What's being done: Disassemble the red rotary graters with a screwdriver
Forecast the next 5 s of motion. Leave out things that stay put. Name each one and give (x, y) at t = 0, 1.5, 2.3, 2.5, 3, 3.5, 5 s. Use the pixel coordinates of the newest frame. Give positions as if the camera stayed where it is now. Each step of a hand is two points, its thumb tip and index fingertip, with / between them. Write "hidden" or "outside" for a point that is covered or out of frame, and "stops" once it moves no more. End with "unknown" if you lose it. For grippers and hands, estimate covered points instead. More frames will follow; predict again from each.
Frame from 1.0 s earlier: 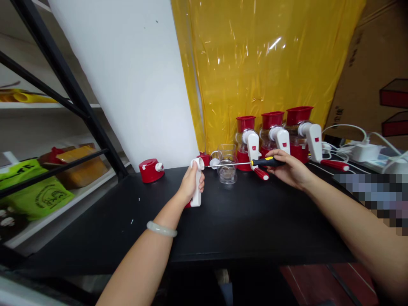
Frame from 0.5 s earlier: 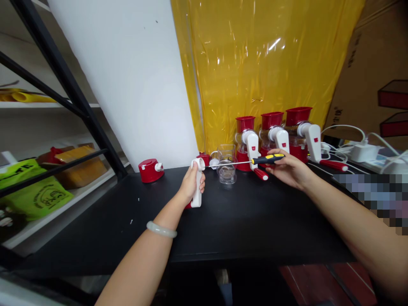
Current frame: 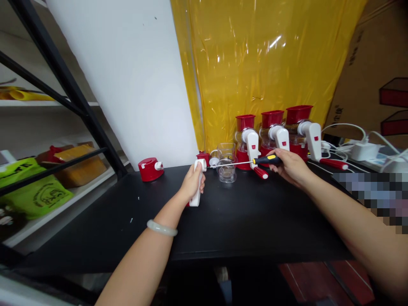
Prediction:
white crank handle with red grip: (197, 182) (199, 176) (195, 169) (192, 168) (193, 173) (196, 171) (195, 187)
left hand: (202, 161)/(203, 170) (182, 162)/(206, 155) (187, 168)/(197, 155) (190, 171)/(191, 155) (198, 187)/(189, 161) (201, 176)/(194, 160) (200, 161)/(201, 171)
right hand: (273, 149)/(269, 156) (282, 148)/(274, 153) (282, 148)/(273, 154) (281, 147)/(271, 155) (276, 147)/(272, 160) (274, 149)/(272, 159) (268, 155)/(267, 160)

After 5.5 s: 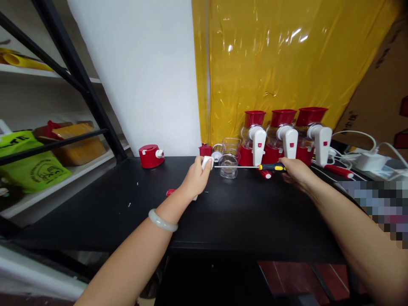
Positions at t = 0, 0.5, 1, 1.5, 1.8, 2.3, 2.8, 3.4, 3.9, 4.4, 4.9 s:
black and yellow screwdriver: (258, 167) (257, 166) (256, 164) (258, 165) (259, 167) (256, 168) (256, 169) (256, 168) (261, 175) (257, 168) (259, 171)
white crank handle with red grip: (203, 174) (199, 174) (199, 172) (202, 167) (199, 175) (202, 165) (202, 165) (200, 174) (206, 169) (199, 182) (205, 165)
left hand: (211, 161)/(208, 167) (207, 156)/(204, 166) (206, 156)/(205, 164) (207, 159)/(206, 160) (206, 156)/(205, 165) (208, 162)/(205, 157) (208, 160)/(206, 161) (208, 159)/(205, 167) (213, 164)/(210, 162) (208, 155)/(208, 166) (211, 161)/(207, 158)

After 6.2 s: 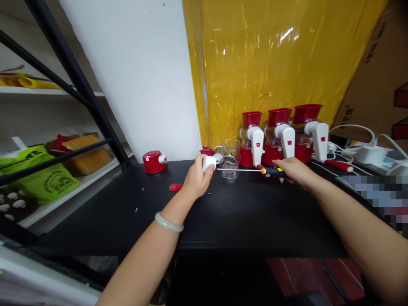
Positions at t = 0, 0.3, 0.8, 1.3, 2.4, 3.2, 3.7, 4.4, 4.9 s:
black and yellow screwdriver: (260, 171) (258, 168) (260, 170) (260, 169) (256, 167) (256, 171) (254, 166) (255, 166) (255, 163)
white crank handle with red grip: (207, 167) (203, 174) (206, 168) (205, 172) (202, 179) (204, 168) (200, 179) (201, 169) (201, 179)
left hand: (212, 165)/(209, 160) (210, 161)/(208, 167) (212, 164)/(209, 163) (211, 160)/(210, 166) (209, 160)/(208, 169) (209, 166)/(207, 161) (206, 159)/(205, 169) (205, 160)/(205, 163) (207, 158)/(206, 167)
right hand: (270, 161)/(273, 175) (275, 156)/(276, 170) (269, 159)/(273, 169) (274, 158)/(276, 172) (276, 155)/(275, 167) (268, 155)/(270, 172) (271, 155)/(276, 165) (272, 153)/(274, 167) (271, 150)/(277, 159)

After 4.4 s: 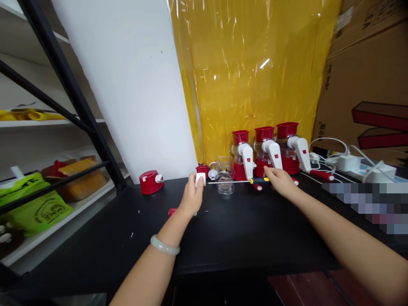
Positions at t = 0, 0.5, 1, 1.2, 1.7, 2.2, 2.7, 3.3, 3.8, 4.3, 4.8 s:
white crank handle with red grip: (198, 187) (199, 197) (197, 192) (199, 193) (199, 197) (198, 195) (198, 196) stops
right hand: (263, 168)/(267, 181) (261, 165)/(267, 173) (259, 168)/(267, 179) (260, 167)/(267, 177) (259, 167)/(265, 173) (261, 169)/(265, 178) (260, 169)/(263, 172) (262, 166)/(264, 175) (260, 168)/(262, 170) (262, 166)/(261, 173) (262, 167)/(263, 168)

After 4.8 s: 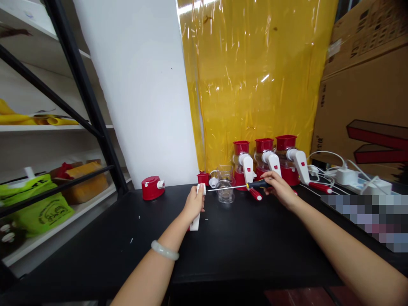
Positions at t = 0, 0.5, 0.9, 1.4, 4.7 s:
left hand: (203, 183)/(202, 193) (203, 183)/(202, 193) (204, 183)/(202, 193) (204, 183)/(202, 193) (212, 187)/(205, 193)

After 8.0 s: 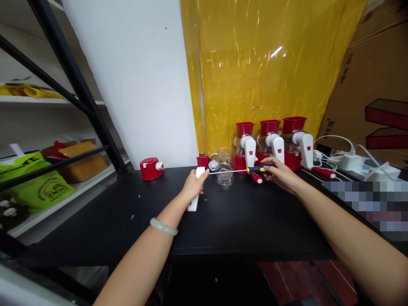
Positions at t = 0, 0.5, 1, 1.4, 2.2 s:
right hand: (261, 166)/(263, 164) (261, 163)/(262, 168) (265, 158)/(262, 169) stops

